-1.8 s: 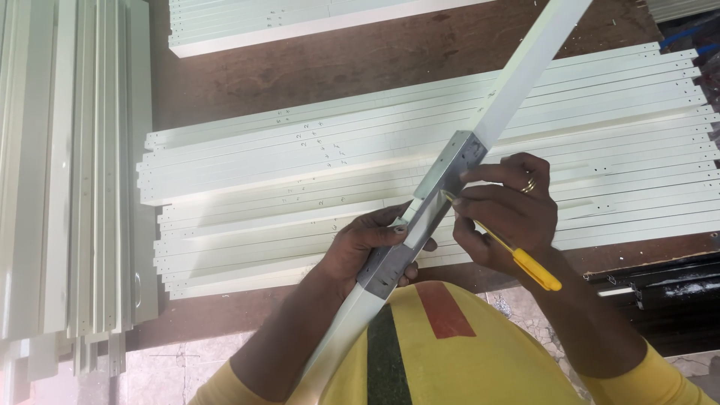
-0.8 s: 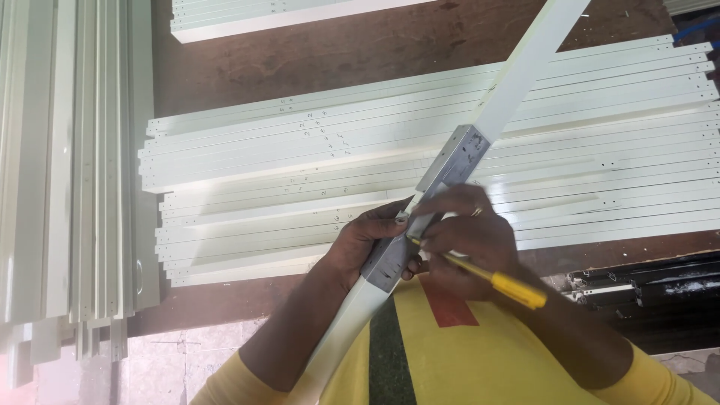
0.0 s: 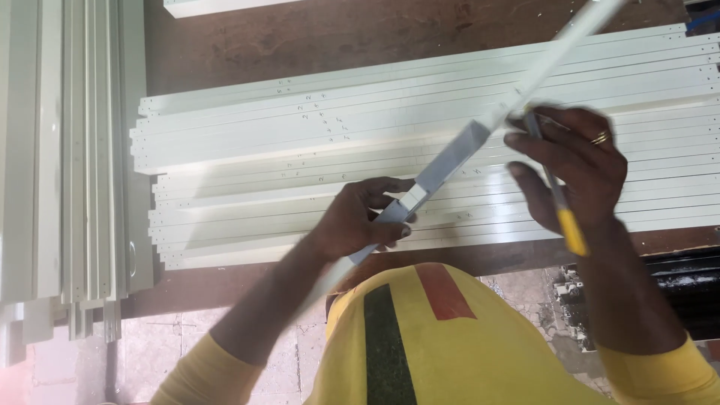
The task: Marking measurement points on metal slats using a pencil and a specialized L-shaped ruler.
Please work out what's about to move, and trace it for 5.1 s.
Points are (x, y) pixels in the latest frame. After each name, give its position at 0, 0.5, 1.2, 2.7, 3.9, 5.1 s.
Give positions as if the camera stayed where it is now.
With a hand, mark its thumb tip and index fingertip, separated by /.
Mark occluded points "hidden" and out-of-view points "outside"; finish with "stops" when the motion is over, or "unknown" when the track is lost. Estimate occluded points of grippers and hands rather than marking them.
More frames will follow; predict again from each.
yellow-capped pen: (556, 186) (486, 225) (421, 206) (490, 218) (503, 267) (510, 258)
L-shaped metal marking template: (422, 191) (381, 218) (378, 197) (412, 225) (440, 196) (446, 193)
white metal slat: (433, 183) (402, 215) (384, 232) stops
white metal slat: (388, 180) (388, 180) (382, 198) (414, 226) (427, 202) (436, 201)
left hand: (402, 229)/(411, 187) (341, 233)/(346, 219) (355, 217)/(355, 185) (398, 258)/(429, 208) (417, 244)/(428, 184) (420, 246)/(430, 185)
right hand: (503, 161)/(504, 142) (460, 214)/(462, 202) (404, 207)/(399, 188) (455, 224)/(444, 192) (454, 214)/(455, 210) (445, 232)/(447, 232)

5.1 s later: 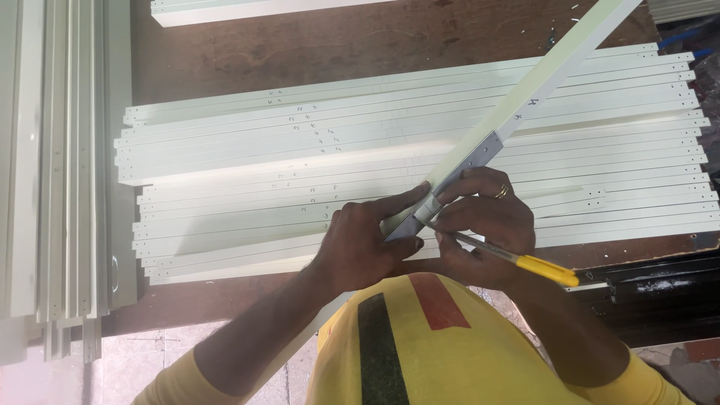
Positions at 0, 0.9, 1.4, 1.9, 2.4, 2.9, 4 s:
yellow-capped pen: (504, 254) (495, 255) (517, 221) (508, 243) (515, 244) (490, 272) (475, 230)
L-shaped metal marking template: (441, 194) (421, 199) (421, 203) (420, 211) (423, 212) (426, 209) (389, 223)
white metal slat: (433, 199) (422, 200) (421, 205) (423, 210) (426, 209) (427, 208) (378, 225)
left hand: (416, 245)/(425, 186) (396, 219)/(422, 197) (399, 227)/(423, 202) (398, 227)/(425, 210) (398, 227)/(426, 210) (401, 222)/(427, 214) (346, 246)/(363, 218)
right hand: (441, 231)/(443, 230) (430, 241)/(433, 242) (458, 210)/(457, 209) (458, 199)/(460, 199) (459, 205)/(461, 204) (430, 236)/(433, 233) (447, 213)/(450, 200)

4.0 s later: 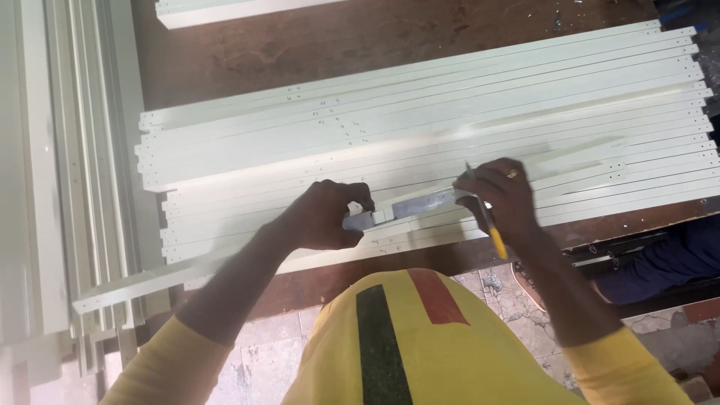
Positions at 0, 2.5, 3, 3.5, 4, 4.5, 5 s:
yellow-capped pen: (486, 214) outside outside (408, 82) (420, 192) (462, 192) (424, 211)
L-shaped metal marking template: (399, 210) hidden hidden (292, 228) (326, 216) (421, 157) (381, 202)
white metal slat: (388, 214) hidden hidden hidden (375, 182) stops
white metal slat: (413, 231) (413, 231) (413, 231) (413, 231) (413, 231) (413, 231) (381, 217)
bundle of short white slats: (253, 8) outside outside (352, 170) (373, 159) (368, 129) (368, 129)
right hand: (457, 198)/(460, 184) (357, 1)/outside (405, 13)/outside (431, 160)/(417, 123) (410, 215)/(398, 177) (430, 189)/(423, 172) (403, 215)/(394, 190)

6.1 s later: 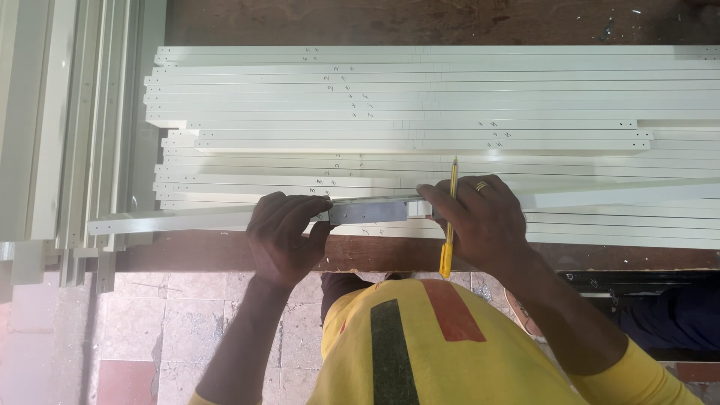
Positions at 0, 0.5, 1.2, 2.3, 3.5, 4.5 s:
yellow-capped pen: (450, 218) (447, 226) (554, 272) (530, 282) (493, 259) (488, 301)
L-shaped metal marking template: (403, 209) (395, 228) (450, 226) (442, 227) stops
white metal slat: (411, 208) (405, 221) (449, 224) (441, 225) (433, 235) (433, 233)
left hand: (323, 213)/(325, 205) (343, 277)/(354, 208) (424, 251)/(425, 247) (416, 243)/(421, 243) (431, 273)/(403, 235) (426, 269)/(400, 236)
right hand: (436, 216)/(425, 187) (429, 219)/(412, 198) (506, 252)/(496, 241) (464, 255)/(468, 261) (436, 268)/(434, 261) (424, 265)/(427, 259)

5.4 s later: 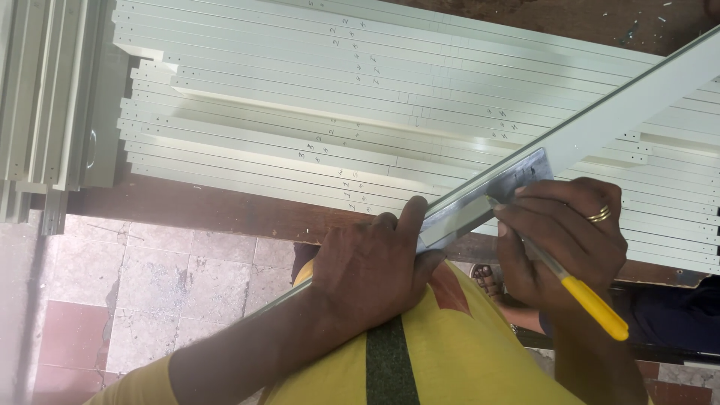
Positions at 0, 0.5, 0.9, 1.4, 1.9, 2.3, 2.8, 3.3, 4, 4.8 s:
yellow-capped pen: (557, 268) (553, 259) (523, 291) (570, 233) (486, 223) (488, 224) (541, 215) (511, 212) (506, 190) (504, 230)
L-shaped metal marking template: (459, 218) (460, 224) (455, 226) (446, 216) (389, 190) (429, 155) (479, 158) (404, 154) (441, 142) (435, 212)
white metal slat: (396, 172) (396, 172) (396, 172) (396, 172) (396, 172) (396, 172) (396, 172) (396, 172) (414, 174) (429, 214)
white metal slat: (450, 217) (451, 220) (446, 222) (435, 219) (400, 194) stops
left hand: (438, 255)/(412, 216) (442, 259)/(414, 222) (439, 259)/(414, 221) (403, 248)/(394, 205) (346, 203)/(359, 180) (393, 187)/(395, 160) (351, 153)/(347, 128) (399, 141)/(413, 120) (332, 171)/(332, 160) (389, 248)/(423, 200)
right hand: (506, 212)/(501, 211) (487, 241)/(486, 235) (454, 250)/(454, 250) (529, 210)/(543, 190) (464, 217)/(475, 202) (461, 206)/(477, 195) (503, 194)/(510, 188) (467, 200)/(478, 166) (473, 175)/(485, 148) (482, 220)/(479, 193)

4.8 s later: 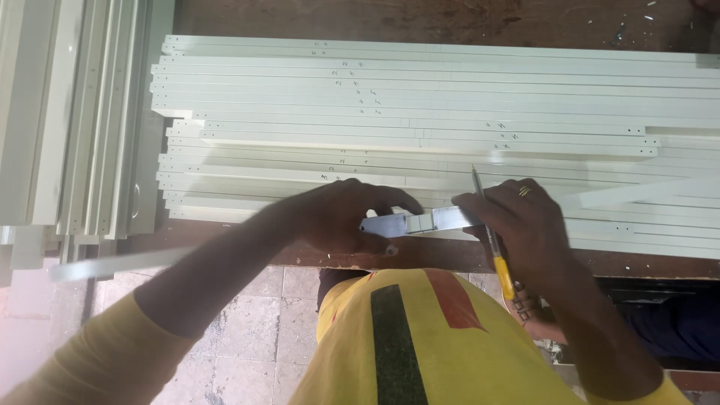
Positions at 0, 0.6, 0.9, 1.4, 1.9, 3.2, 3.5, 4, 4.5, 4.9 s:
yellow-capped pen: (492, 233) (520, 231) (583, 273) (531, 301) (540, 301) (539, 297) (541, 295) (565, 283) (533, 282) (567, 255)
L-shaped metal marking template: (425, 222) (444, 225) (466, 230) (467, 224) (464, 226) (465, 227) (465, 226) (453, 202) stops
white metal slat: (419, 223) (438, 225) (460, 228) (460, 224) (456, 227) (458, 226) (459, 227) (447, 210) stops
left hand: (385, 257)/(414, 211) (416, 255)/(436, 215) (440, 278)/(446, 230) (441, 270)/(443, 217) (440, 273)/(441, 221) (441, 274)/(443, 223) (439, 274)/(441, 224) (429, 251)/(429, 207) (424, 230)/(443, 217) (427, 236)/(440, 227)
right hand: (471, 225)/(464, 200) (492, 223)/(480, 194) (513, 240)/(498, 229) (480, 247)/(482, 249) (483, 254)/(488, 255) (482, 266)/(484, 271) (482, 267)/(481, 271) (488, 256)/(496, 258) (468, 260)/(463, 258) (509, 225)/(506, 222)

